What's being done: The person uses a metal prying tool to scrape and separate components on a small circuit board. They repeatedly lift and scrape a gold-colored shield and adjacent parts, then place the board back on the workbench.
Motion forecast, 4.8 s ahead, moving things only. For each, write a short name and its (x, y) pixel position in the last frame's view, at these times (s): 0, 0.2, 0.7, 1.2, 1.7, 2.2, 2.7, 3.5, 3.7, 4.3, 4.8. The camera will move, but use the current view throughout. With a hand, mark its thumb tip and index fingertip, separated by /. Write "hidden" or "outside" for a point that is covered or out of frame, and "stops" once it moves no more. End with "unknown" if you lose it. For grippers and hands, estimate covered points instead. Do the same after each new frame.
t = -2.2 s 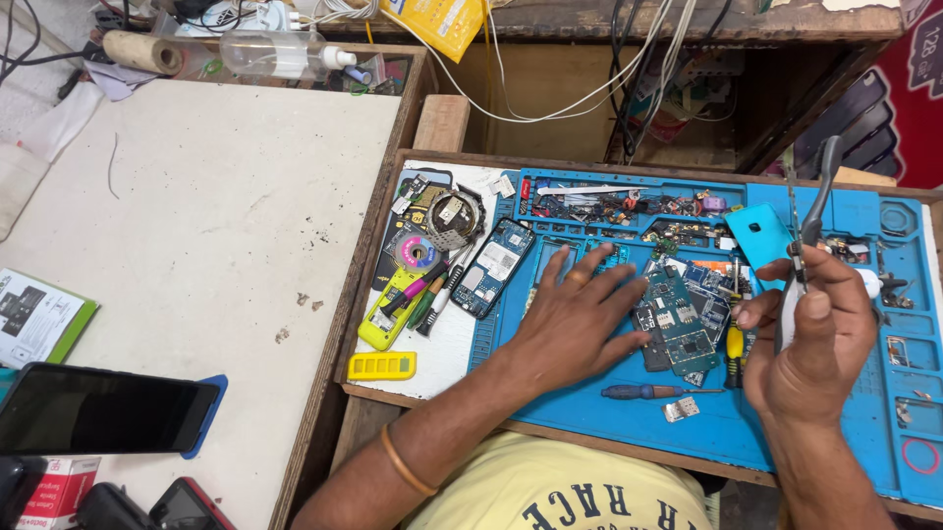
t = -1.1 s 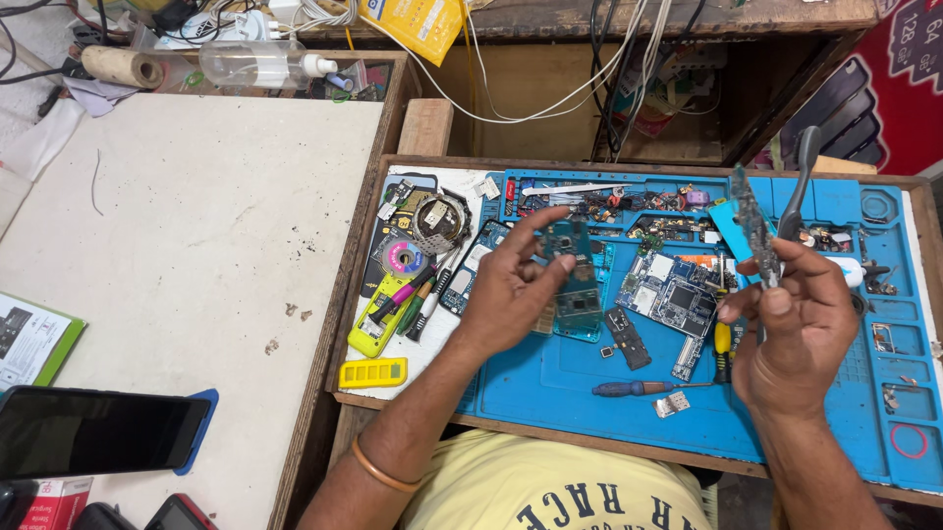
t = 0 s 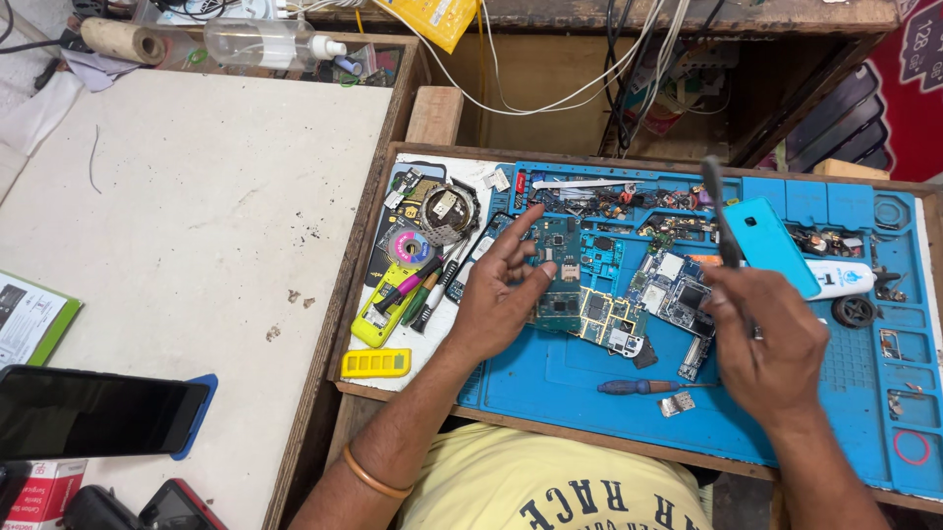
teal keypad phone circuit board: (556, 274) (569, 288) (576, 295) (576, 295) (595, 278) (608, 280) (613, 288) (621, 297) stops
gray and white toothbrush: (729, 250) (689, 271) (660, 279) (627, 295) (682, 271) (694, 264) (701, 260) (705, 260) (710, 257) (715, 260) (706, 257)
left hand: (553, 272)/(538, 208) (555, 290)/(544, 224) (562, 295)/(552, 227) (562, 296)/(551, 228) (547, 278)/(545, 227) (550, 283)/(547, 246) (559, 304)/(553, 232) (568, 321)/(564, 252) stops
right hand: (717, 292)/(714, 268) (692, 309)/(677, 289) (634, 338)/(645, 297) (603, 373)/(620, 320) (647, 322)/(661, 285) (663, 323)/(666, 279) (676, 314)/(675, 272) (654, 341)/(677, 270) (654, 337)/(677, 270) (651, 342)/(678, 279) (649, 342)/(672, 278)

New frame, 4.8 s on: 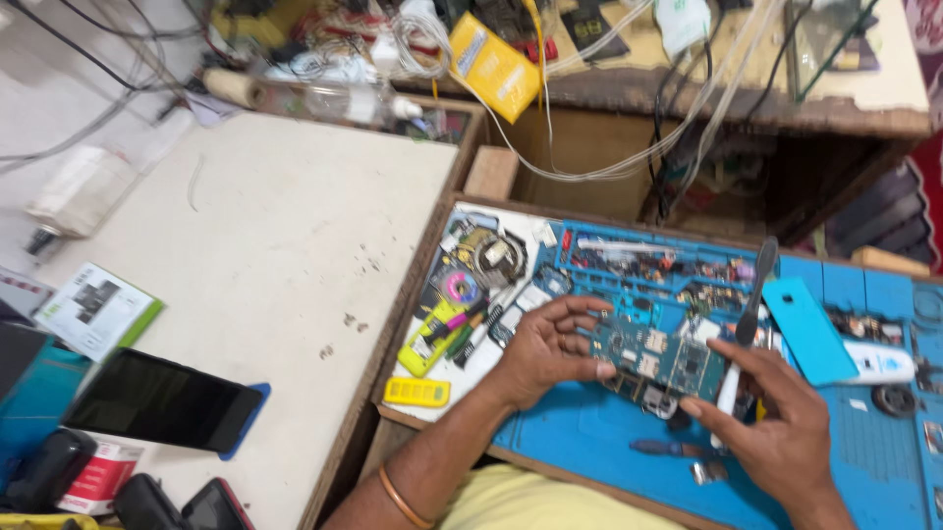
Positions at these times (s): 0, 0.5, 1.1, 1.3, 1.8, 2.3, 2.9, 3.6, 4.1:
teal keypad phone circuit board: (659, 356) (638, 369) (637, 369) (639, 367) (644, 358) (643, 355) (643, 357) (631, 366) (638, 362)
gray and white toothbrush: (746, 328) (715, 336) (717, 339) (714, 342) (732, 341) (737, 349) (735, 351) (721, 363) (726, 358)
left hand: (605, 374)/(609, 308) (595, 379)/(594, 318) (597, 377)/(604, 315) (598, 379)/(607, 309) (594, 355)/(602, 304) (590, 346)/(596, 314) (588, 348)/(596, 313) (592, 343)/(583, 323) (595, 353)/(597, 313)
right hand: (687, 405)/(711, 345) (669, 415)/(685, 361) (664, 420)/(686, 362) (664, 418)/(686, 364) (665, 413)/(700, 364) (665, 414)/(702, 361) (668, 414)/(702, 363) (654, 426)/(693, 371) (657, 422)/(696, 369)

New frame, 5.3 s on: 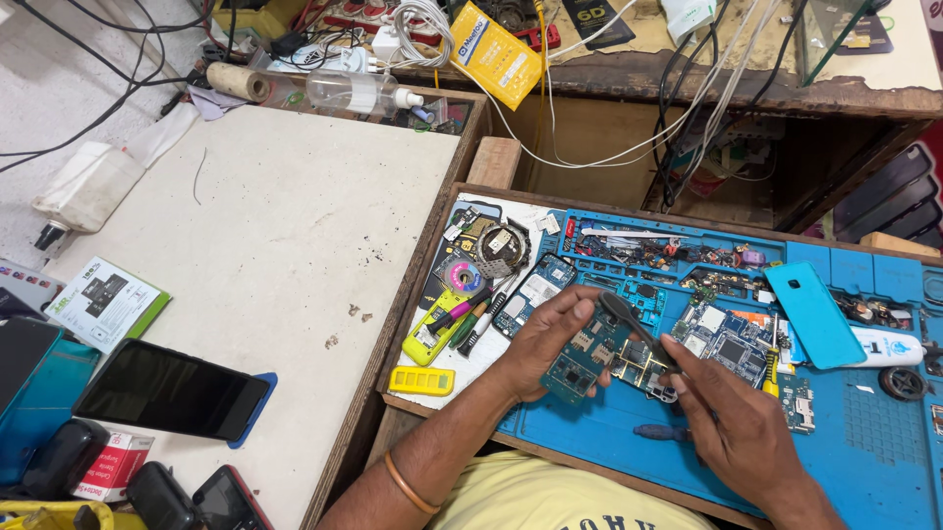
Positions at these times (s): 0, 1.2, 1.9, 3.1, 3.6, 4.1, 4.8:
teal keypad phone circuit board: (588, 350) (585, 337) (577, 329) (581, 330) (595, 342) (576, 326) (576, 323)
gray and white toothbrush: (663, 355) (653, 359) (642, 357) (637, 355) (648, 351) (648, 355) (667, 341)
left hand: (584, 302)/(613, 302) (571, 291)/(604, 288) (558, 280)/(595, 286) (559, 283)/(596, 281) (587, 308)/(611, 292) (557, 283)/(590, 277) (556, 279)/(597, 275)
right hand: (677, 391)/(666, 339) (686, 397)/(660, 351) (665, 399)/(648, 344) (650, 395)/(645, 345) (651, 387)/(655, 334) (653, 391)/(650, 340) (702, 376)/(673, 340)

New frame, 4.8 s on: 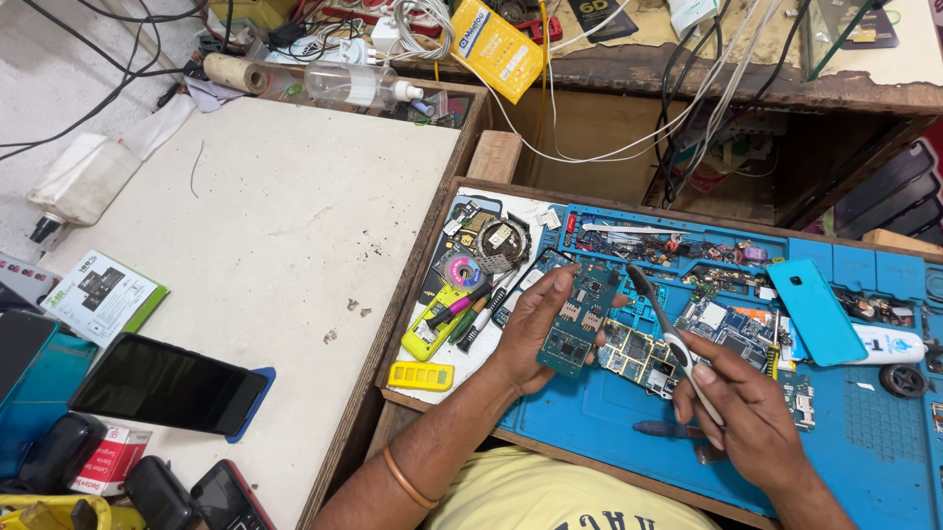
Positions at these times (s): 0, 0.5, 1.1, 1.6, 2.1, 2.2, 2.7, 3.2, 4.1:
gray and white toothbrush: (672, 337) (659, 351) (643, 355) (659, 349) (651, 349) (643, 361) (632, 369) (634, 370) (630, 381)
left hand: (560, 274)/(602, 270) (577, 288)/(612, 284) (572, 290)/(597, 273) (563, 282)/(602, 282) (570, 291)/(599, 265) (566, 290)/(596, 257) (549, 283)/(580, 262) (582, 307)/(575, 273) (548, 278)/(573, 247)
right hand: (706, 372)/(678, 336) (669, 384)/(666, 336) (652, 391)/(650, 343) (668, 383)/(666, 332) (660, 391)/(657, 341) (653, 395)/(648, 345) (642, 405)/(634, 356) (638, 403)/(636, 353) (642, 415)/(631, 362)

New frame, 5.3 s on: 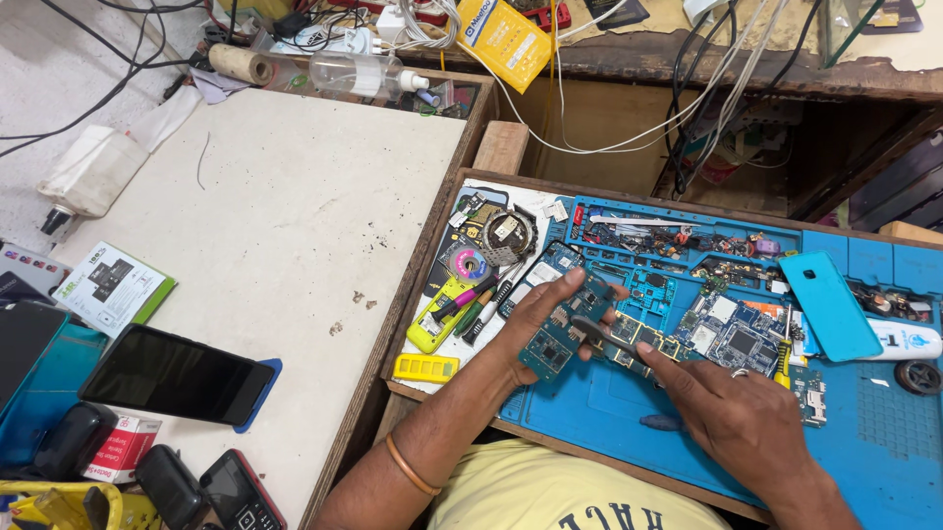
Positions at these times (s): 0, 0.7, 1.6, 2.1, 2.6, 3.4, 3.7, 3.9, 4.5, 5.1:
teal keypad phone circuit board: (567, 327) (581, 331) (595, 327) (610, 322) (598, 356) (589, 298) (586, 285) (586, 285) (621, 336) (614, 330)
gray and white toothbrush: (642, 358) (646, 356) (646, 353) (648, 356) (647, 361) (636, 366) (661, 345) (655, 353) (663, 328) (671, 316)
left hand: (573, 269)/(618, 292) (572, 269)/(630, 286) (570, 301)/(602, 260) (583, 319)/(588, 259) (572, 331)/(610, 285) (552, 281)/(565, 238) (542, 269)/(554, 229) (542, 269)/(554, 228) (594, 295)/(572, 301) (602, 305)/(587, 298)
right hand: (667, 395)/(642, 342) (676, 393)/(655, 349) (659, 390)/(655, 339) (661, 394)/(656, 342) (660, 402)/(653, 353) (652, 405)/(643, 355) (670, 380)/(670, 329) (664, 388)/(659, 335) (653, 393)/(660, 377) (651, 395)/(654, 350)

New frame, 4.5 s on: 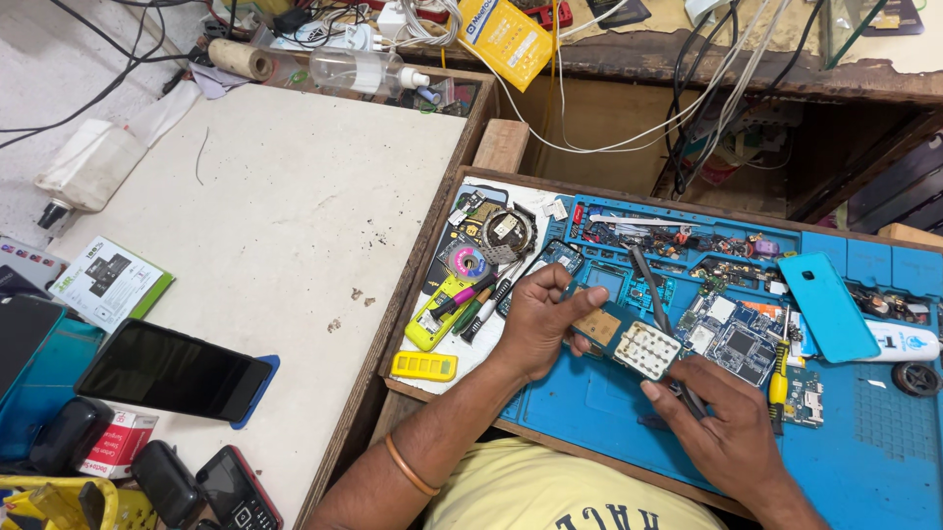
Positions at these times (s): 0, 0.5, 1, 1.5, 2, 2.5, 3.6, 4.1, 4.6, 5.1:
teal keypad phone circuit board: (622, 334) (615, 328) (624, 354) (636, 350) (633, 347) (629, 345) (635, 359) (633, 347) (646, 347) (649, 343)
gray and white toothbrush: (665, 327) (673, 315) (678, 326) (678, 308) (672, 310) (664, 319) (659, 329) (703, 300) (681, 301) (674, 304)
left hand: (596, 293)/(573, 299) (604, 303)/(588, 296) (623, 331)/(612, 319) (644, 346)/(654, 333) (642, 338)/(651, 321) (634, 333)/(644, 331) (641, 340)/(650, 339) (622, 312)/(643, 327) (645, 385)/(671, 324) (636, 385)/(667, 329)
right hand: (654, 391)/(661, 375) (652, 394)/(655, 348) (650, 382)/(658, 353) (654, 378)/(663, 365) (652, 380)/(659, 370) (647, 387)/(654, 372) (649, 389)/(651, 371) (666, 379)/(678, 344) (679, 370)/(672, 353) (685, 368)/(669, 360)

